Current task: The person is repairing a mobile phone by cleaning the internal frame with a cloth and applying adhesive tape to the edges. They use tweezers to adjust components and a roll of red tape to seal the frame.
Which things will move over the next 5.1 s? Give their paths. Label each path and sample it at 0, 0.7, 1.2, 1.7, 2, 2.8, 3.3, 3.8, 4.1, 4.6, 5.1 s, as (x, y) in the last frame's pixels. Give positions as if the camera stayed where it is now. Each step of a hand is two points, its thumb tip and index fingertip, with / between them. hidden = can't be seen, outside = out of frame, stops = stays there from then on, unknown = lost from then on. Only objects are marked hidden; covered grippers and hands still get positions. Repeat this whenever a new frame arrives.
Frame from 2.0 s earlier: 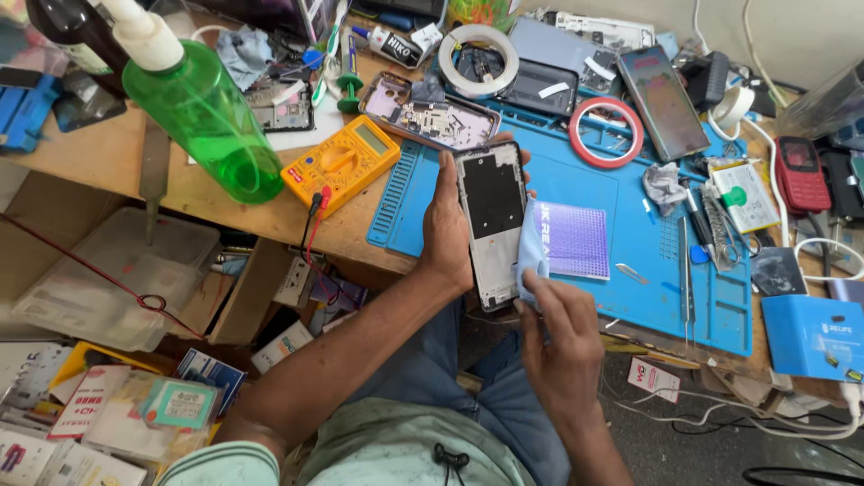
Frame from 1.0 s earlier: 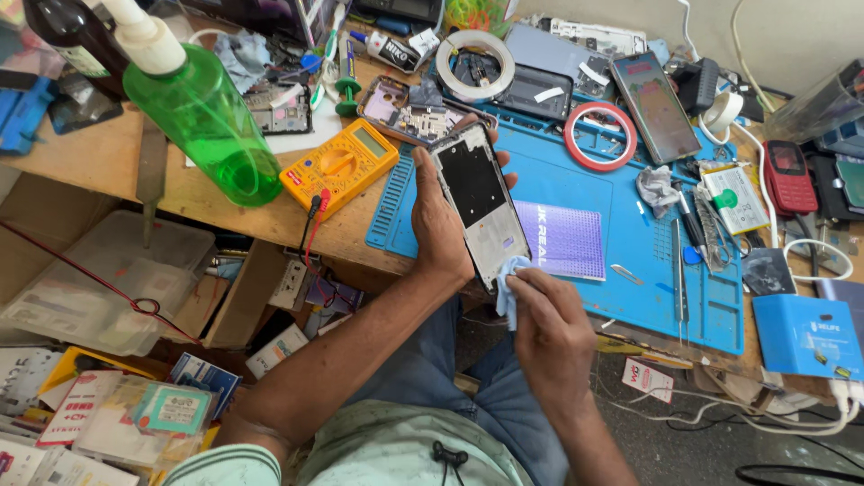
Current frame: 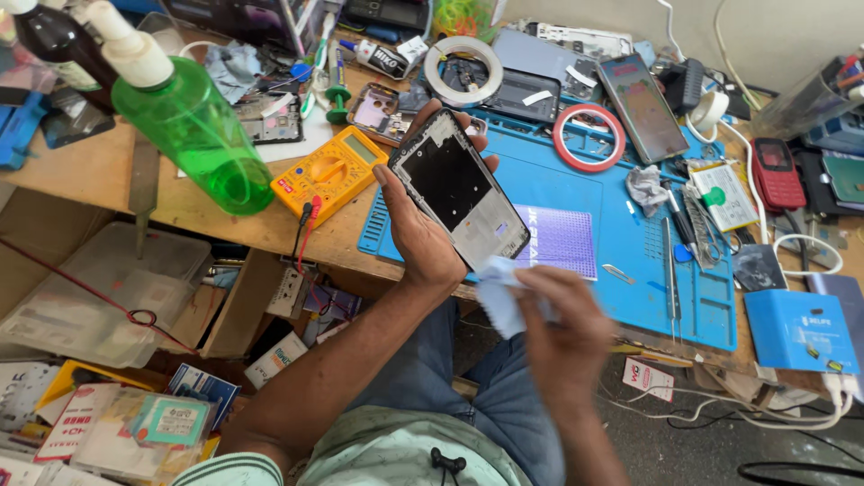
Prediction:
phone frame with black and silver inside: (459, 192) (442, 219) (453, 220) (467, 233) (481, 245) (563, 371) (530, 250) (539, 239) (523, 230) stops
light blue cleaning cloth: (501, 292) (627, 333) (507, 320) (490, 310) (503, 292) (699, 273) (698, 216) stops
red tape roll: (589, 138) (589, 138) (589, 138) (589, 138) (589, 138) (589, 138) (589, 138) (589, 138) (589, 138) (607, 114) (666, 220)
left hand: (370, 163)/(435, 110) (326, 179)/(408, 105) (354, 224)/(420, 132) (385, 280)/(432, 153) (401, 308)/(452, 168) (439, 263)/(529, 235) (453, 223)/(480, 166) (478, 282)/(478, 186) (461, 256)/(470, 177) (472, 376)/(475, 342) (406, 416)/(418, 404)
right hand: (516, 289)/(518, 272) (659, 351)/(661, 323) (531, 326)/(533, 307) (519, 274)/(522, 268) (527, 257)/(531, 254) (735, 261)/(749, 254) (556, 327)/(584, 231) (574, 284)/(571, 199) (561, 279)/(566, 199) (600, 159)/(600, 154) (701, 272)/(693, 260)

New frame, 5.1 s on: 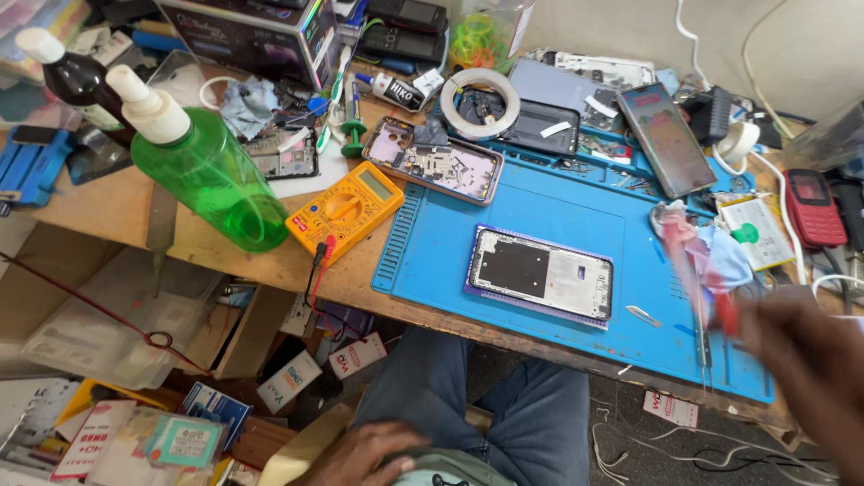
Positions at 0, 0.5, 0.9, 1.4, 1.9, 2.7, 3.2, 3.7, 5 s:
red tape roll: (695, 277) (518, 447) (480, 446) (357, 391) (254, 395) (270, 346) (318, 339) (331, 335) (338, 334)
small metal blade: (644, 316) (644, 316) (644, 316) (654, 325) (612, 316) (539, 301) (497, 289) (488, 292) (496, 282)
left hand: (414, 461)/(426, 445) (493, 436)/(499, 427) (451, 414)/(461, 418) (333, 339)/(333, 386) (393, 377)/(393, 395) (451, 352)/(453, 325) (464, 349)/(470, 298) stops
right hand: (732, 329)/(723, 314) (546, 463)/(529, 463) (527, 430)/(512, 415) (675, 340)/(673, 318) (670, 323)/(671, 299) (546, 327)/(537, 309) (519, 306)/(503, 285) (512, 311)/(494, 287) (515, 289)/(506, 273)

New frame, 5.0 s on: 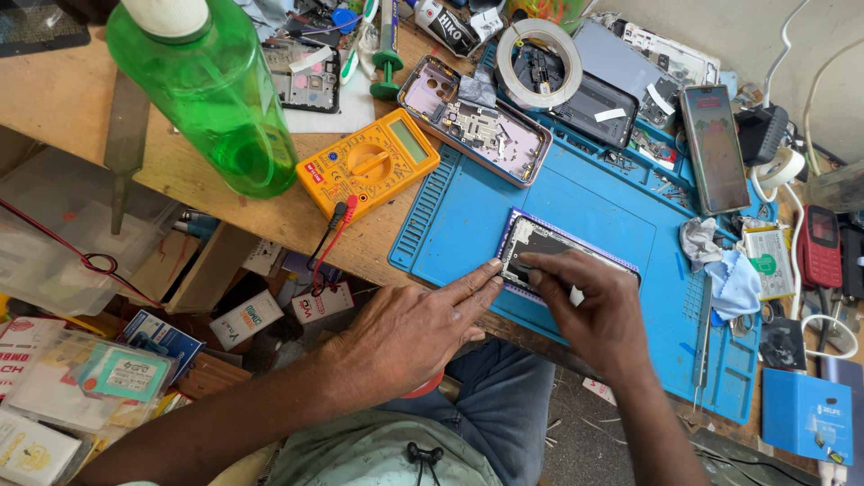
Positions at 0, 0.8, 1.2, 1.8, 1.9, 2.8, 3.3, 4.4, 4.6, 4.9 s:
red tape roll: (421, 385) hidden hidden hidden hidden (360, 321) (357, 320) (637, 173) (620, 182) (620, 182)
long metal tweezers: (703, 340) (703, 340) (703, 340) (703, 340) (703, 340) (703, 340) (703, 340) (732, 354) (661, 389) (623, 437)
small metal blade: (517, 267) (512, 271) (582, 241) (624, 228) stops
left hand: (477, 337)/(488, 279) (475, 336)/(484, 278) (477, 340)/(485, 281) (472, 335)/(486, 282) (468, 333)/(483, 281) (468, 328)/(478, 278) (471, 336)/(483, 280) (639, 221)/(662, 200) (587, 441)/(600, 407) (535, 445)/(527, 433)
right hand: (534, 276)/(527, 257) (531, 274)/(521, 264) (598, 244)/(589, 231) (519, 278)/(511, 269) (509, 280)/(513, 274) (507, 278)/(515, 264) (564, 303)/(568, 300) (731, 361)/(738, 340) (637, 410)/(649, 402) (548, 427)/(559, 410)

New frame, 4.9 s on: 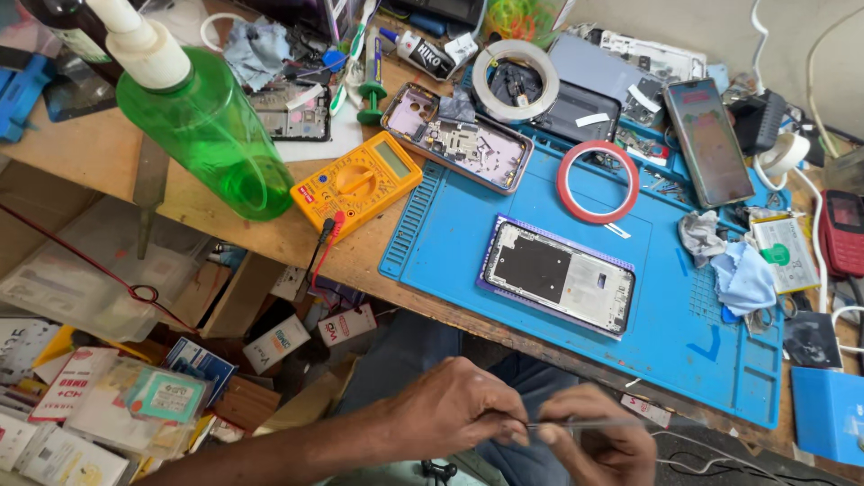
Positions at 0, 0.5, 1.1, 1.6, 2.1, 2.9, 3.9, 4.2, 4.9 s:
long metal tweezers: (607, 425) (605, 347) (573, 329) stops
left hand: (524, 436)/(518, 427) (492, 300)/(506, 201) (495, 292)/(501, 209) stops
right hand: (546, 425)/(555, 407) (548, 310)/(548, 292) (529, 307)/(529, 287) stops

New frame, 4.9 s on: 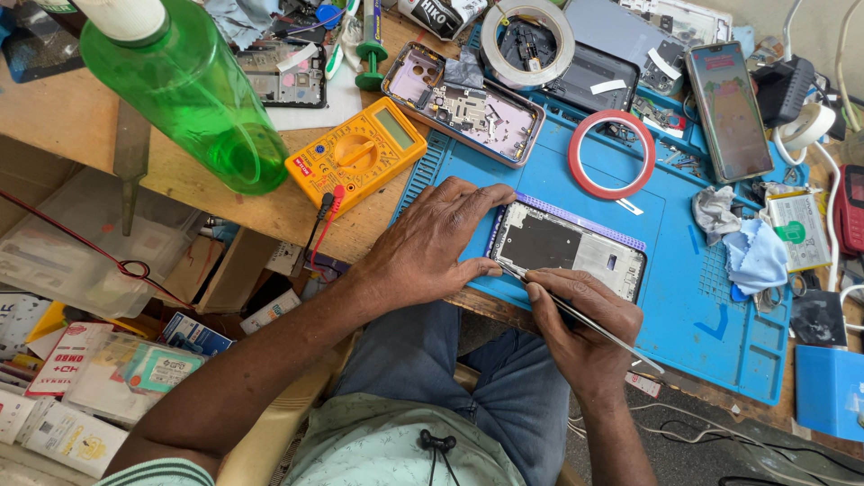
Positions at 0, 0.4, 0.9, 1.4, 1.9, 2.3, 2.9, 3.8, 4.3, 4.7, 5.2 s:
long metal tweezers: (582, 317) (584, 316) (583, 316) (588, 316) (585, 313) (580, 316) (577, 327) (542, 346) (547, 343) (566, 332) (657, 379)
left hand: (496, 275)/(508, 189) (498, 276)/(508, 189) (496, 276)/(507, 189) (484, 274)/(504, 226) (478, 278)/(505, 219) (476, 281)/(508, 206) (480, 276)/(509, 203) (487, 276)/(510, 208) (487, 276)/(507, 219) (490, 276)/(505, 238) (398, 291)/(374, 286)
right hand: (532, 288)/(534, 273) (533, 286)/(535, 273) (535, 285)/(536, 273) (538, 285)/(539, 272) (535, 284)/(538, 269) (530, 289)/(534, 274) (528, 293)/(530, 279) (506, 309)/(514, 290) (511, 303)/(519, 283) (532, 304)/(536, 288) (615, 343)/(611, 330)

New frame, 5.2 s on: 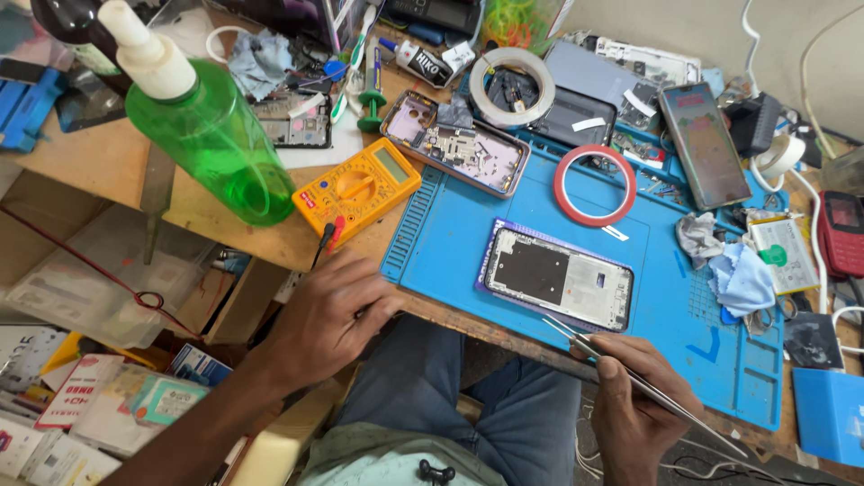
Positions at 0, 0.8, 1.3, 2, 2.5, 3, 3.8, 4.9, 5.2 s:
long metal tweezers: (643, 386) (587, 328) (571, 339) (574, 330) (625, 319) (561, 327) (555, 322) stops
left hand: (401, 307)/(379, 302) (492, 300)/(505, 191) (492, 298)/(507, 193) (494, 299)/(506, 194) (491, 300)/(514, 199) (492, 304)/(506, 198) stops
right hand: (603, 354)/(598, 342) (548, 309)/(555, 286) (526, 320)/(532, 295) (531, 309)/(538, 289) (588, 305)/(610, 256) (538, 310)/(545, 285) (530, 305)/(533, 284) stops

